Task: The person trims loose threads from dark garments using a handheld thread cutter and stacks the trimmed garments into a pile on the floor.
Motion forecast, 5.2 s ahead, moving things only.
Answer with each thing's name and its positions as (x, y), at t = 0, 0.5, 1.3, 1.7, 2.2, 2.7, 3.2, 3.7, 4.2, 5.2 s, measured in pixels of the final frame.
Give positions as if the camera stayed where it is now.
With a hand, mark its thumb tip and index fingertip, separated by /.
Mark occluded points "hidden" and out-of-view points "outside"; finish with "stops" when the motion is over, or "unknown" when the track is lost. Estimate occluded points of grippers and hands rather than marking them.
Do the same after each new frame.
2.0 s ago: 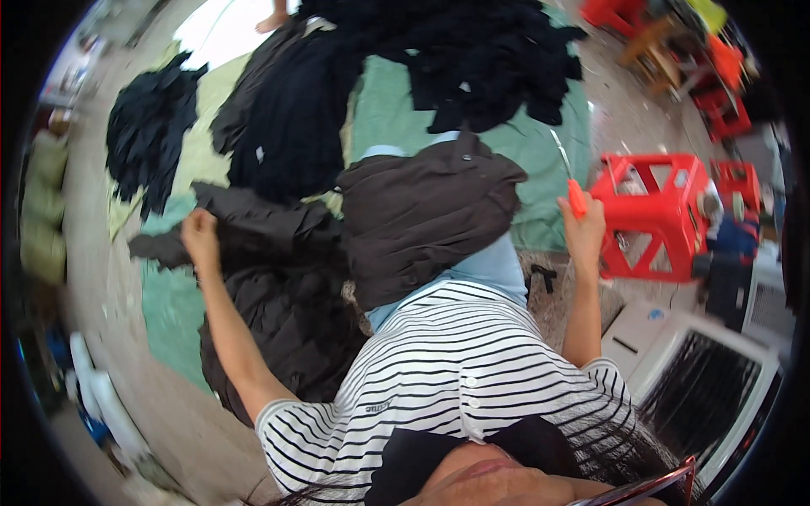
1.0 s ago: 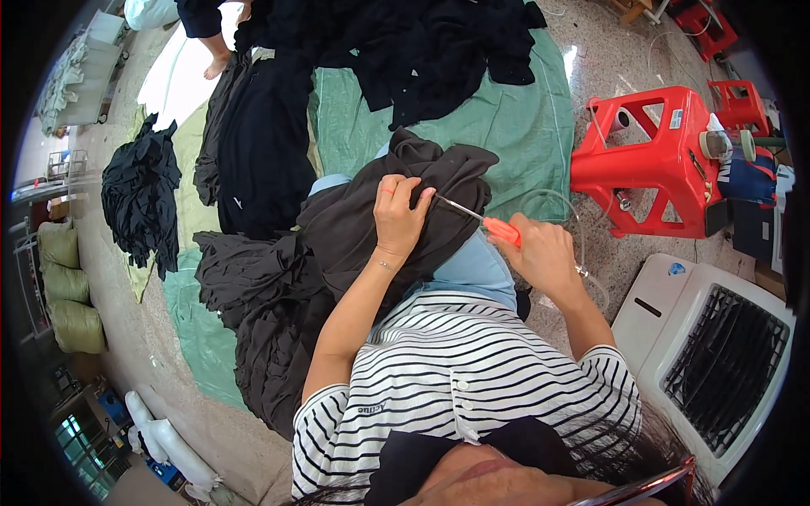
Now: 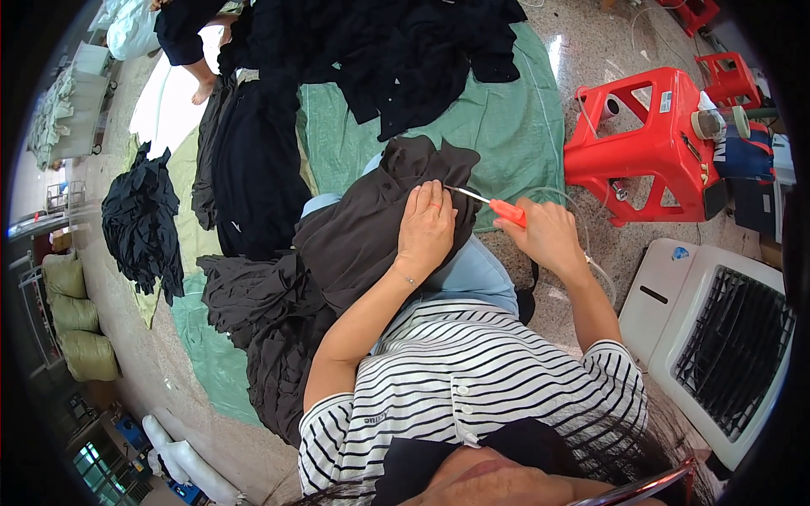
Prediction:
orange-handled thread cutter: (500, 207) (497, 203) (472, 212) (485, 199) (492, 196) (484, 191) (526, 174) (568, 194) (565, 178) (517, 172)
dark gray-brown garment: (380, 228) (376, 228) (390, 246) (390, 241) (391, 241) (391, 236) (397, 227) (377, 230) (233, 322) (255, 301)
dark gray-brown garment: hidden hidden hidden hidden hidden hidden hidden hidden (393, 245) (416, 228)
left hand: (454, 212)/(444, 189) (452, 211)/(445, 192) (394, 191)/(391, 184) (387, 164)/(382, 154) (411, 160)/(406, 151) (403, 168)/(396, 159) (414, 148)/(385, 132) (472, 184)/(463, 153) (125, 347)/(122, 333) (401, 260)/(385, 245)
right hand: (499, 222)/(524, 218) (493, 219)/(518, 213) (470, 227)/(499, 219) (478, 215)/(506, 209) (487, 210)/(515, 206) (478, 206)/(503, 199) (513, 187)/(534, 188) (556, 199)/(570, 205) (552, 183)/(562, 168) (504, 184)/(510, 172)

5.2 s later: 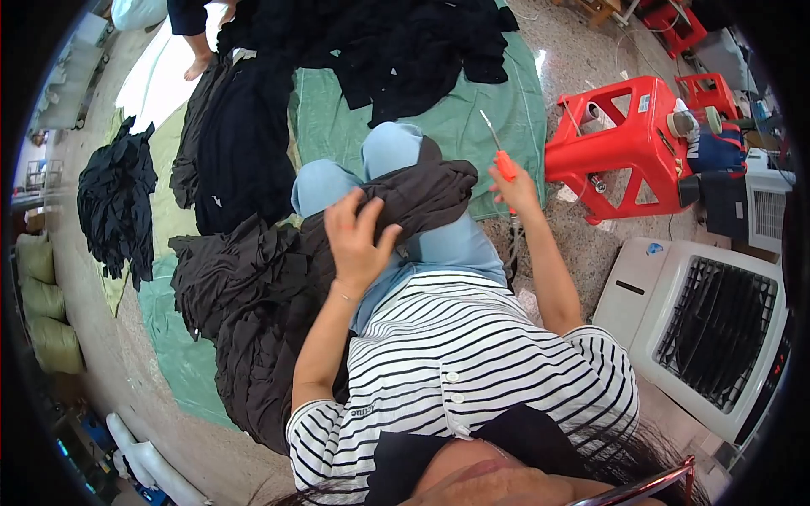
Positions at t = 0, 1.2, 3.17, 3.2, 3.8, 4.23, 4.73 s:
orange-handled thread cutter: (502, 159) (485, 256) (495, 264) (495, 264) (506, 243) (541, 224) (546, 197)
dark gray-brown garment: (402, 205) (375, 208) (387, 224) (387, 224) (389, 226) (410, 207) (255, 250)
left hand: (391, 228)/(377, 209) (426, 206)/(430, 201) (444, 200)/(430, 195) (443, 200)/(430, 196) (442, 193)/(443, 195) (460, 161)/(424, 141) (224, 200)/(218, 194)
right hand: (490, 168)/(496, 160) (479, 264)/(497, 264) (490, 275)/(508, 273) (490, 274)/(508, 273) (499, 252)/(516, 258) (530, 227)/(542, 234) (532, 200)/(542, 191)

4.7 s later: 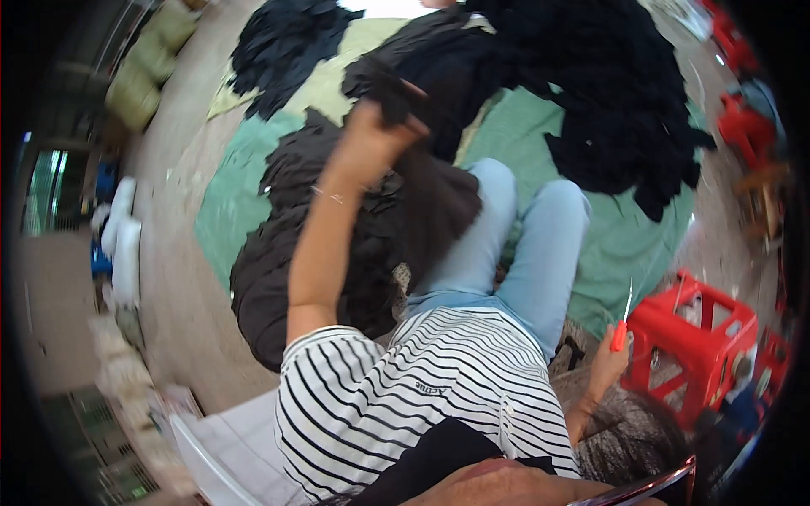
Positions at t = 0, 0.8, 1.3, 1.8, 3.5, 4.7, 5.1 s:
orange-handled thread cutter: (620, 331) (631, 281) (631, 255) (637, 271) (650, 272) (639, 291) (644, 265)
dark gray-brown garment: (424, 183) (321, 163) (345, 187) stops
bunch of dark gray-brown garments: (276, 281) (276, 281) (276, 281) (293, 285) (271, 294) (309, 275) (307, 324)
left hand: (424, 124)/(421, 115) (345, 175)/(328, 150) (312, 260)/(279, 230) (294, 232)/(289, 225) (245, 313)/(227, 303) (363, 355)/(340, 334) (338, 364)/(328, 350)
right hand: (610, 325)/(620, 325) (619, 281)/(627, 277) (619, 257)/(629, 257) (625, 269)/(635, 270) (636, 269)/(648, 265) (622, 274)/(635, 269) (627, 263)/(641, 257)

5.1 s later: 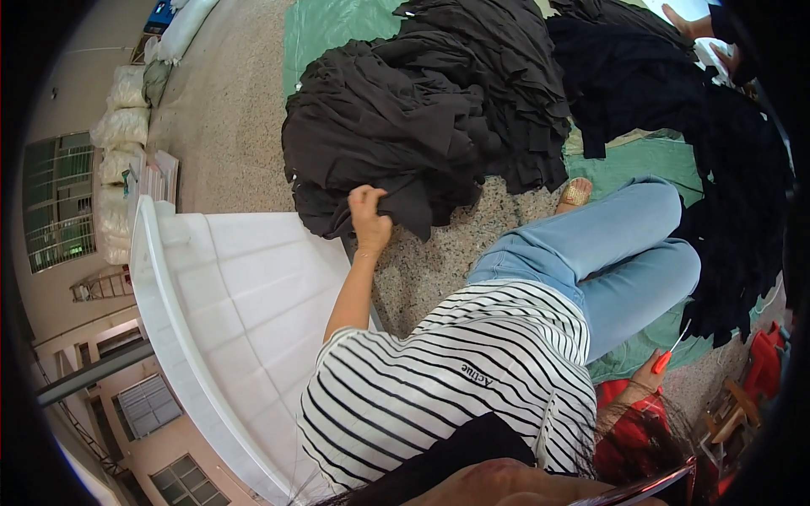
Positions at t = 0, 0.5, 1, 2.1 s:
orange-handled thread cutter: (663, 361) (663, 347) (643, 378) (668, 368)
bunch of dark gray-brown garments: (377, 149) (341, 133) (398, 127) (203, 120)
left hand: (374, 210)/(377, 191) (241, 137)/(240, 120) (413, 166)/(466, 117) (120, 137)/(112, 124)
right hand: (659, 347)/(664, 352) (658, 336)/(662, 342) (640, 366)/(643, 372) (667, 358)/(670, 366)

